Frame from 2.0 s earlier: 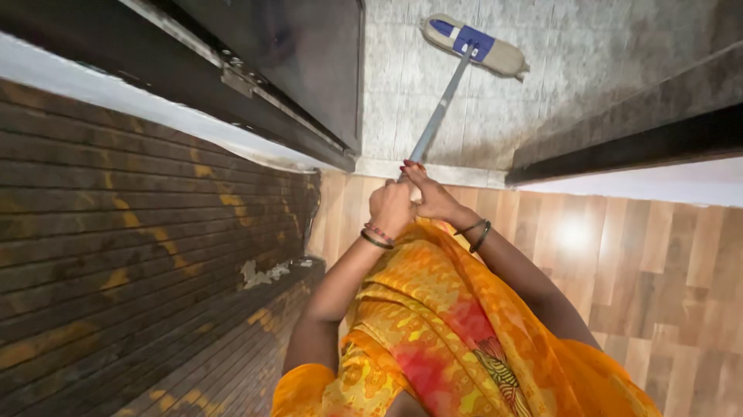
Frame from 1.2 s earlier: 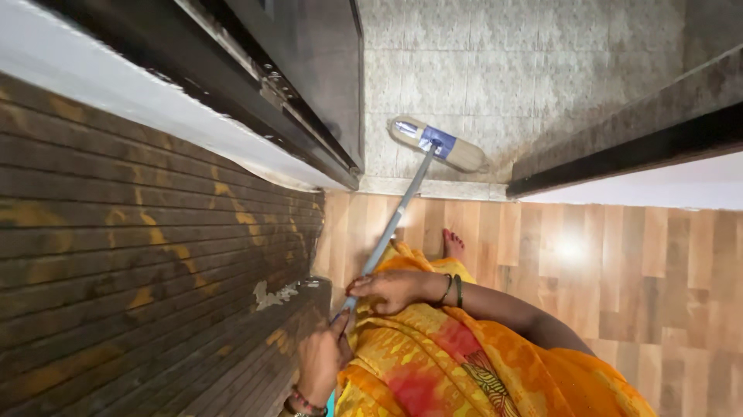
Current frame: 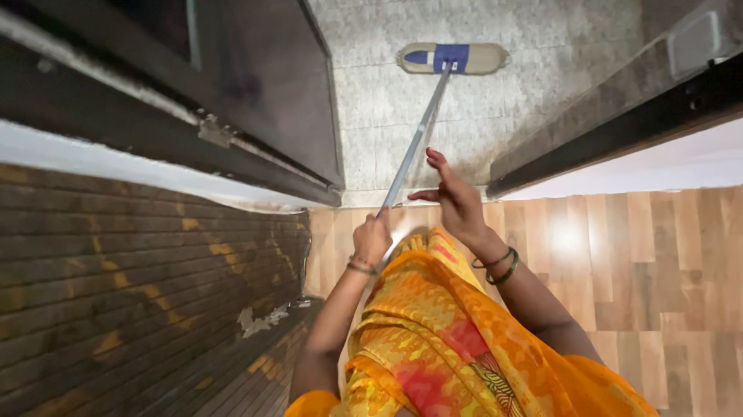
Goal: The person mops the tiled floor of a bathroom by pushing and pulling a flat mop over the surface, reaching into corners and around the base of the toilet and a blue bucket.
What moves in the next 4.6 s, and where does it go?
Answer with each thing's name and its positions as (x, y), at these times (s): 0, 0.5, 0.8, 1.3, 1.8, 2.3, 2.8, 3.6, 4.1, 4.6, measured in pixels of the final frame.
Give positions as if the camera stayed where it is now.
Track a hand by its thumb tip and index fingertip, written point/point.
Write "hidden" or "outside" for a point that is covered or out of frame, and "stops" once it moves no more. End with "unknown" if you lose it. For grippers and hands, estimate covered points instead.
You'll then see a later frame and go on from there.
flat mop with grey handle and blue-beige head: (421, 130) (380, 208) (407, 181) (447, 98) (426, 142) (402, 193) (428, 158) (441, 142) (369, 208) (380, 192)
left hand: (383, 227)/(385, 208) (323, 344)/(332, 318) (361, 314)/(364, 285) (417, 202)/(413, 180) (386, 253)/(383, 230) (352, 324)/(356, 298) (383, 275)/(383, 243) (397, 242)/(392, 214) (312, 358)/(321, 314) (333, 333)/(334, 297)
right hand: (441, 188)/(432, 153) (445, 176)/(411, 155) (496, 162)/(450, 145) (528, 179)/(526, 154) (448, 199)/(445, 164) (386, 310)/(353, 291) (398, 265)/(378, 244) (398, 239)/(388, 212) (350, 326)/(321, 319) (370, 301)/(341, 283)

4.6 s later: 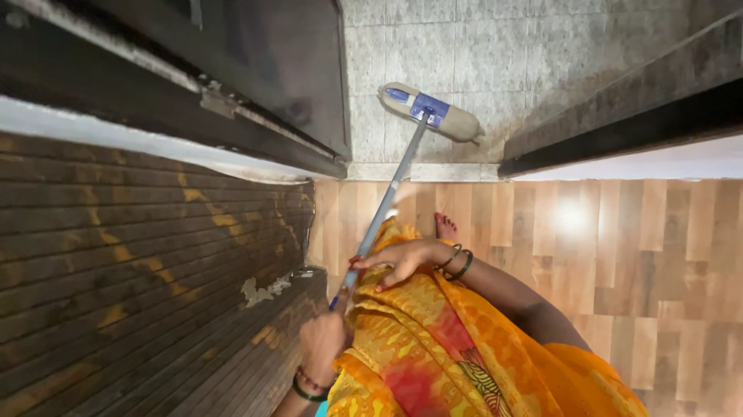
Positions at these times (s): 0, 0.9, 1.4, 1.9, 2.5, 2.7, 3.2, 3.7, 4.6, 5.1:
flat mop with grey handle and blue-beige head: (397, 178) (428, 128) (385, 209) (413, 151) (469, 83) (459, 99) (397, 202) (396, 194) (494, 94) (413, 173)
left hand: (341, 320)/(343, 284) (392, 248)/(388, 216) (321, 338)/(326, 308) (356, 268)/(359, 245) (435, 184)/(431, 161) (425, 205)/(421, 182) (328, 322)/(332, 289) (326, 305)/(332, 279) (445, 191)/(437, 174) (339, 278)/(344, 255)
right hand: (380, 292)/(351, 270) (397, 231)/(384, 211) (346, 314)/(336, 305) (375, 272)/(362, 238) (439, 176)/(428, 149) (423, 193)/(415, 172) (348, 292)/(339, 277) (359, 280)/(338, 265) (447, 188)/(439, 158) (366, 267)/(354, 237)

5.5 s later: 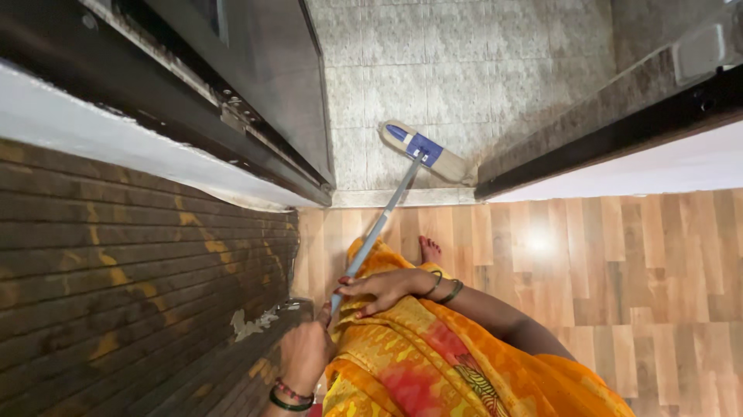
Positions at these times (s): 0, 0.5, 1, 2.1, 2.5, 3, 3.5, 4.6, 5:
flat mop with grey handle and blue-beige head: (389, 210) (433, 153) (511, 85) (501, 163) (504, 148) (501, 214) (484, 179) (476, 183) (480, 205)
left hand: (325, 337)/(327, 304) (388, 262)/(384, 230) (500, 157)/(492, 143) (493, 276)/(492, 262) (483, 229)/(486, 219) (527, 313)/(521, 305) (496, 279)/(494, 267) (505, 274)/(497, 264) (495, 295)/(500, 283)
right hand: (360, 318)/(335, 296) (403, 260)/(391, 227) (477, 175)/(496, 149) (504, 278)/(503, 272) (495, 235)/(501, 228) (540, 336)/(541, 329) (509, 294)/(506, 288) (515, 293)/(515, 289) (524, 317)/(525, 309)

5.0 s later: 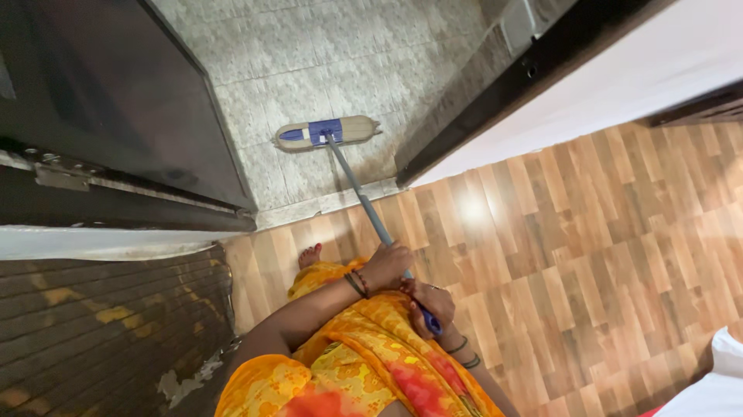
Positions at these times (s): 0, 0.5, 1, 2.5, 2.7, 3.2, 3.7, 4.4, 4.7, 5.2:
flat mop with grey handle and blue-beige head: (362, 197) (330, 140) (319, 109) (311, 121) (305, 103) (327, 150) (363, 201) (321, 95) (314, 102) (364, 182)
left hand: (404, 279)/(406, 266) (370, 233)/(370, 223) (360, 181)/(359, 177) (355, 211)/(347, 202) (346, 184)/(342, 179) (376, 229)/(373, 219) (414, 286)/(416, 284) (370, 173)/(371, 171) (365, 178)/(363, 167) (433, 249)/(428, 238)
right hand: (413, 299)/(412, 291) (362, 240)/(359, 237) (346, 197)/(345, 193) (335, 224)/(334, 223) (328, 199)/(327, 198) (367, 252)/(365, 249) (431, 308)/(429, 309) (364, 178)/(360, 176) (355, 185)/(351, 185) (440, 270)/(432, 268)

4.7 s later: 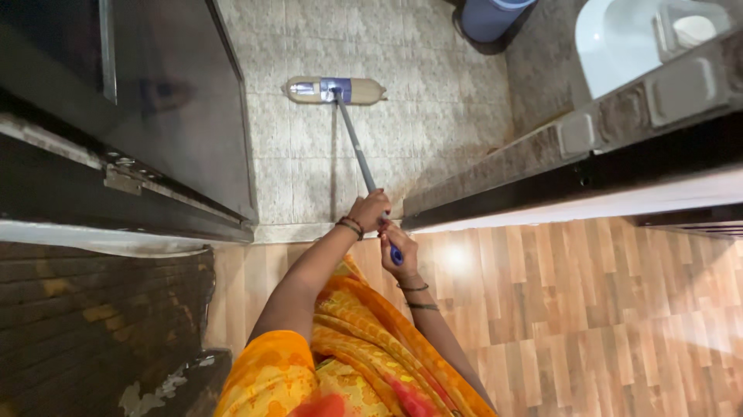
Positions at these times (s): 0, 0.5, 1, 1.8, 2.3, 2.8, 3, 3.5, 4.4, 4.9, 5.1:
flat mop with grey handle and blue-beige head: (358, 148) (395, 234) (392, 221) (347, 149) (379, 230) (378, 239) (371, 213) (348, 155) (383, 253) (376, 221) (357, 189)
left hand: (384, 224)/(384, 214) (444, 309)/(440, 297) (430, 310)/(429, 301) (371, 221)/(368, 214) (414, 307)/(411, 300) (412, 329)/(417, 322) (400, 299)/(401, 296) (371, 234)/(372, 229) (424, 339)/(417, 321) (411, 301)/(406, 294) (391, 265)/(385, 259)
right hand: (385, 234)/(381, 234) (458, 335)/(450, 331) (450, 328)/(444, 330) (359, 235)/(359, 234) (428, 344)/(424, 345) (433, 353)/(426, 351) (418, 320)/(412, 323) (375, 240)/(371, 240) (435, 372)/(431, 374) (430, 321)/(422, 326) (396, 281)/(388, 282)

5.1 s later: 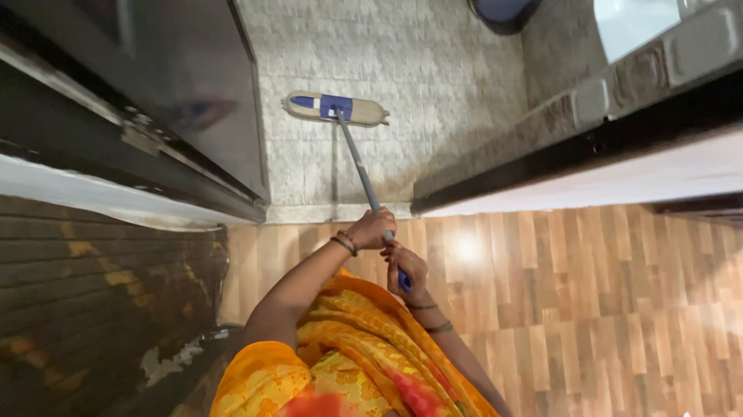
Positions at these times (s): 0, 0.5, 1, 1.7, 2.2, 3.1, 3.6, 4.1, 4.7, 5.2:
flat mop with grey handle and blue-beige head: (359, 166) (316, 143) (298, 152) (348, 176) (399, 128) (348, 182) (402, 130) (410, 121) (335, 194) (376, 155)
left hand: (392, 243)/(387, 237) (310, 215)/(317, 221) (297, 261)/(287, 251) (287, 303)/(289, 286) (359, 219)/(361, 206) (277, 296)/(286, 272) (359, 221)/(361, 198) (374, 206)/(366, 182) (256, 322)/(259, 291) (320, 258)/(324, 232)
right hand: (396, 253)/(388, 255) (318, 223)/(317, 211) (290, 241)/(287, 232) (307, 275)/(296, 270) (359, 200)/(357, 192) (304, 280)/(287, 256) (364, 210)/(356, 188) (373, 200)/(368, 171) (286, 290)/(269, 283) (338, 247)/(326, 225)

